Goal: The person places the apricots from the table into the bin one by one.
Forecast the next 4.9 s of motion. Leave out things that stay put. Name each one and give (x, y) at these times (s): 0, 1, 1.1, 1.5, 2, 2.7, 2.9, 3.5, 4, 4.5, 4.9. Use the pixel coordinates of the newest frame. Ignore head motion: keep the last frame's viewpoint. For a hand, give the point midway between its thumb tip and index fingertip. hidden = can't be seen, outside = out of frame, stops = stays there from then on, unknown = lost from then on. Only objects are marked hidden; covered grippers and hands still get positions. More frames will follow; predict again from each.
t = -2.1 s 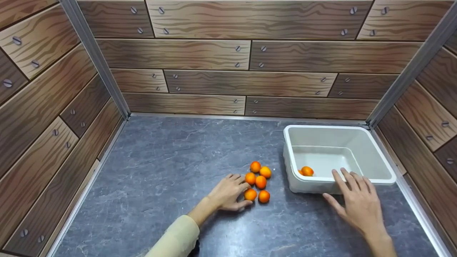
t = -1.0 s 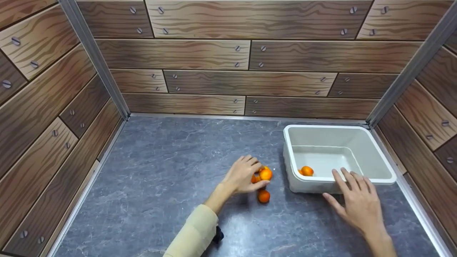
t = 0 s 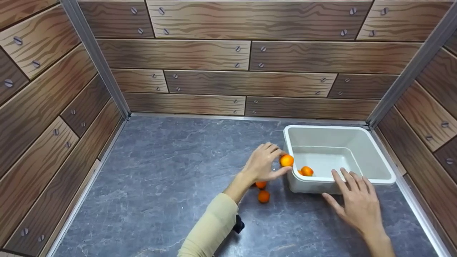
light orange apricot: (287, 161) (310, 165) (312, 165) (314, 166) (328, 168) (351, 171) stops
left hand: (293, 165) (316, 168) (317, 168) (318, 169) (317, 168) (313, 168) (309, 168) (295, 175) (284, 182) (276, 193) (273, 198)

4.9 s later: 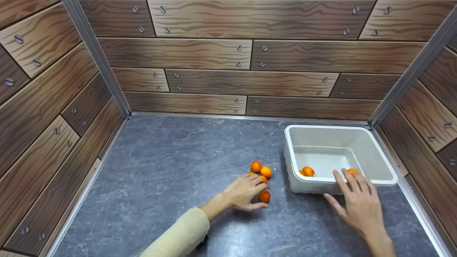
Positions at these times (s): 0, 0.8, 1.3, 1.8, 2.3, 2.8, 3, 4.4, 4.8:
deep orange apricot: (264, 196) (264, 196) (265, 198) (264, 199) (267, 201) (271, 191) (271, 188) (287, 159) (298, 157)
left hand: (274, 198) (274, 198) (273, 200) (271, 202) (273, 202) (277, 193) (278, 190) (294, 162) (304, 160)

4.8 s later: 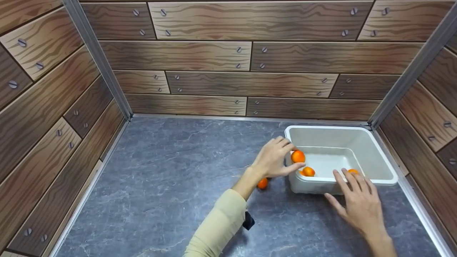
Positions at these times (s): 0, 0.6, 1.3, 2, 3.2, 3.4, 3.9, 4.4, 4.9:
deep orange apricot: (298, 157) (308, 161) (310, 165) (300, 159) stops
left hand: (304, 161) (314, 164) (317, 168) (316, 168) (296, 167) (290, 168) (276, 172) (264, 176) (262, 181)

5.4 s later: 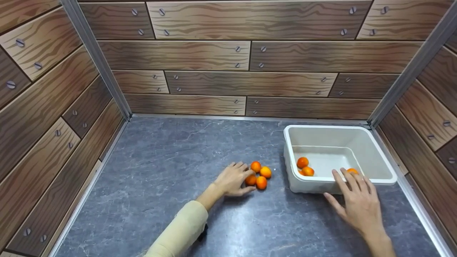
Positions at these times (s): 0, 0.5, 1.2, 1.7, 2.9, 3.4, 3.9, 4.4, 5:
orange apricot: (251, 180) (249, 182) (247, 183) (245, 182) (257, 170) (272, 164) (286, 159) (298, 157) (310, 161)
left hand: (260, 184) (259, 184) (255, 185) (254, 184) (264, 172) (277, 167) (291, 162) (305, 160) (318, 164)

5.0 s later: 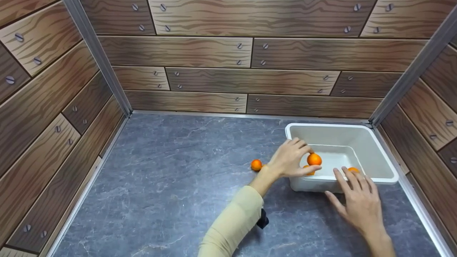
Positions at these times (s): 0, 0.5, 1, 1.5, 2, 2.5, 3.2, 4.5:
orange apricot: (314, 160) (319, 163) (332, 156) stops
left hand: (319, 163) (323, 165) (321, 164) (313, 162) (302, 162) (293, 168) (273, 176) (268, 185)

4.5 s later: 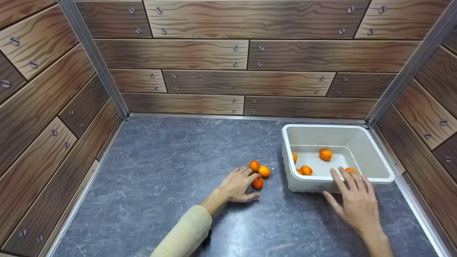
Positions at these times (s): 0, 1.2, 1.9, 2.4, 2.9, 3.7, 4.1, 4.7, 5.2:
deep orange apricot: (257, 183) (260, 182) (266, 170) (274, 166) (284, 159) (302, 162) (305, 163) (316, 167) (325, 170)
left hand: (266, 187) (267, 184) (273, 173) (280, 169) (290, 163) (309, 165) (311, 166) (311, 164) (306, 162)

